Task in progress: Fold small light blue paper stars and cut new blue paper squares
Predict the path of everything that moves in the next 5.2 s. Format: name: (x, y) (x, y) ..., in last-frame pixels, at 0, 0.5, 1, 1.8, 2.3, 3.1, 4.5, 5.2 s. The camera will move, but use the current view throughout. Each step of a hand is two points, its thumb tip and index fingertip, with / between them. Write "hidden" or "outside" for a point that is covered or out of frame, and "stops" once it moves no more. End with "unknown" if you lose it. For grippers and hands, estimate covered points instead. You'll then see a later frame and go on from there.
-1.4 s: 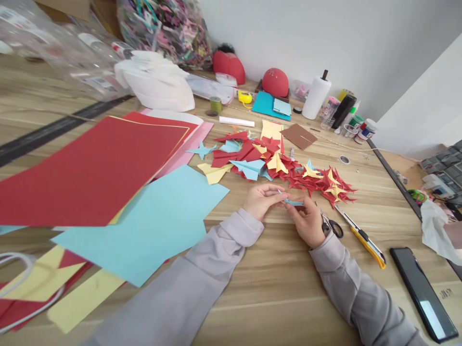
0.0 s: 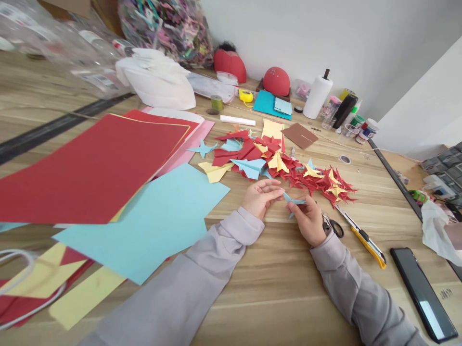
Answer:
left hand: (286, 192)/(280, 183) (285, 192)/(282, 182) (287, 195)/(284, 186) (280, 189)/(279, 188) (286, 194)/(282, 184) (281, 182)/(280, 185) (294, 203)/(288, 194) (295, 205)/(287, 196)

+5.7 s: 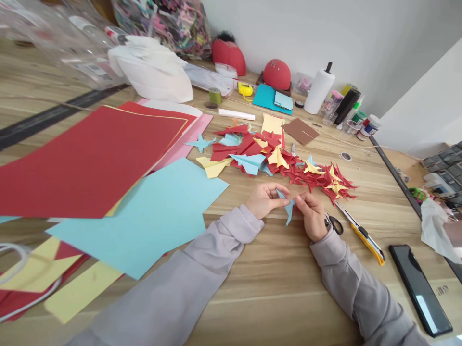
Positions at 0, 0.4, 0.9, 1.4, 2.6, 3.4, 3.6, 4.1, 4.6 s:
small light blue paper star: (289, 206) (290, 206) (288, 196) (290, 196) (292, 194) (290, 192) (288, 192) (288, 190) (286, 188)
left hand: (294, 203)/(289, 194) (294, 204)/(290, 194) (290, 196)/(285, 190) (291, 197)/(288, 187) (292, 192)/(287, 177) (290, 188)/(288, 182) (284, 182)/(286, 179) (278, 177)/(281, 174) (276, 175)/(279, 173)
right hand: (296, 196)/(296, 209) (301, 193)/(296, 208) (285, 203)/(288, 211) (287, 202)/(288, 208) (288, 199)/(289, 208) (288, 199)/(291, 206) (289, 198)/(290, 209) (293, 194)/(289, 204) (295, 193)/(290, 204)

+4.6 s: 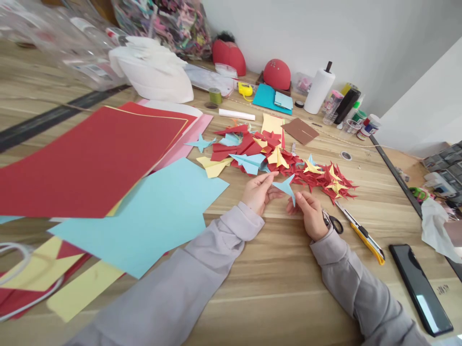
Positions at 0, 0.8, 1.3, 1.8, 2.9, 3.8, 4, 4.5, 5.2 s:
small light blue paper star: (286, 187) (287, 192) (288, 191) (290, 188) (289, 196) (290, 190) (291, 191) (292, 193) (292, 195)
left hand: (276, 174)/(279, 172) (292, 196)/(289, 183) (286, 182)/(288, 180) (293, 197)/(289, 185) (291, 203)/(286, 202) (295, 195)/(292, 190) (294, 196)/(292, 192) (296, 199)/(293, 194) (294, 200)/(293, 196)
right hand: (295, 192)/(290, 204) (288, 199)/(287, 209) (293, 196)/(292, 208) (297, 193)/(295, 201) (295, 194)/(296, 194) (291, 197)/(294, 195) (293, 196)/(295, 196) (292, 198)/(295, 196) (291, 201)/(295, 197)

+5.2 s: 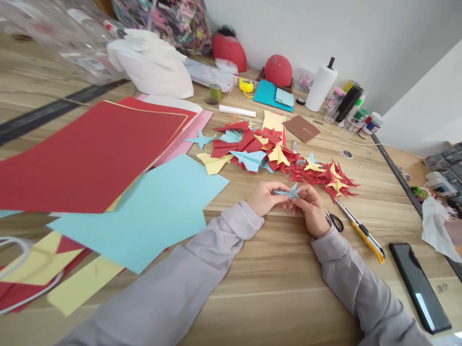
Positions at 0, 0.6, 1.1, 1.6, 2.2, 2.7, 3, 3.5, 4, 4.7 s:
left hand: (294, 198)/(293, 194) (289, 201)/(288, 198) (295, 197)/(290, 194) (288, 191)/(290, 190) (291, 191)/(288, 189) (287, 189)/(289, 189) (283, 188)/(289, 189) (289, 191)/(290, 189) (284, 189)/(289, 189) (291, 193)/(289, 189)

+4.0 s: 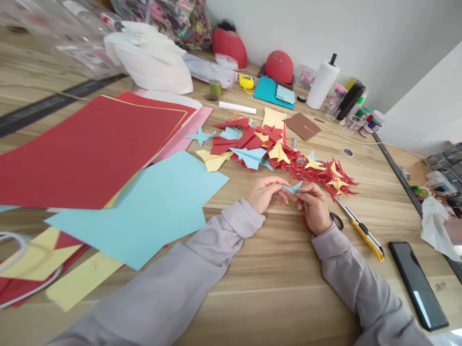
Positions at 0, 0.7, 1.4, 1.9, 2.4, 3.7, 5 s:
left hand: (284, 187)/(289, 186) (291, 191)/(290, 187) (296, 194)/(295, 188) (292, 189)/(295, 190) (296, 195)/(291, 171) (293, 190)/(284, 170) (293, 192)/(287, 173)
right hand: (296, 193)/(300, 194) (296, 193)/(300, 188) (296, 194)/(298, 192) (296, 195)/(299, 196) (294, 193)/(296, 193) (296, 187)/(293, 196) (293, 189)/(290, 199)

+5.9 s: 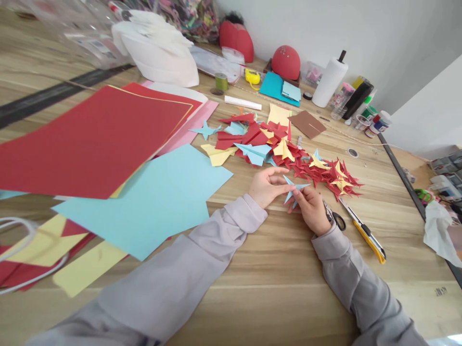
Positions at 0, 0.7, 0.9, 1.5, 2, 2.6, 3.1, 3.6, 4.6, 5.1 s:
left hand: (297, 187)/(289, 172) (297, 187)/(291, 172) (296, 186)/(292, 171) (296, 182)/(290, 171) (296, 186)/(292, 173) (296, 184)/(292, 174) (292, 181)/(292, 171) (293, 184)/(292, 181) (294, 190)/(289, 187) (293, 190)/(288, 185)

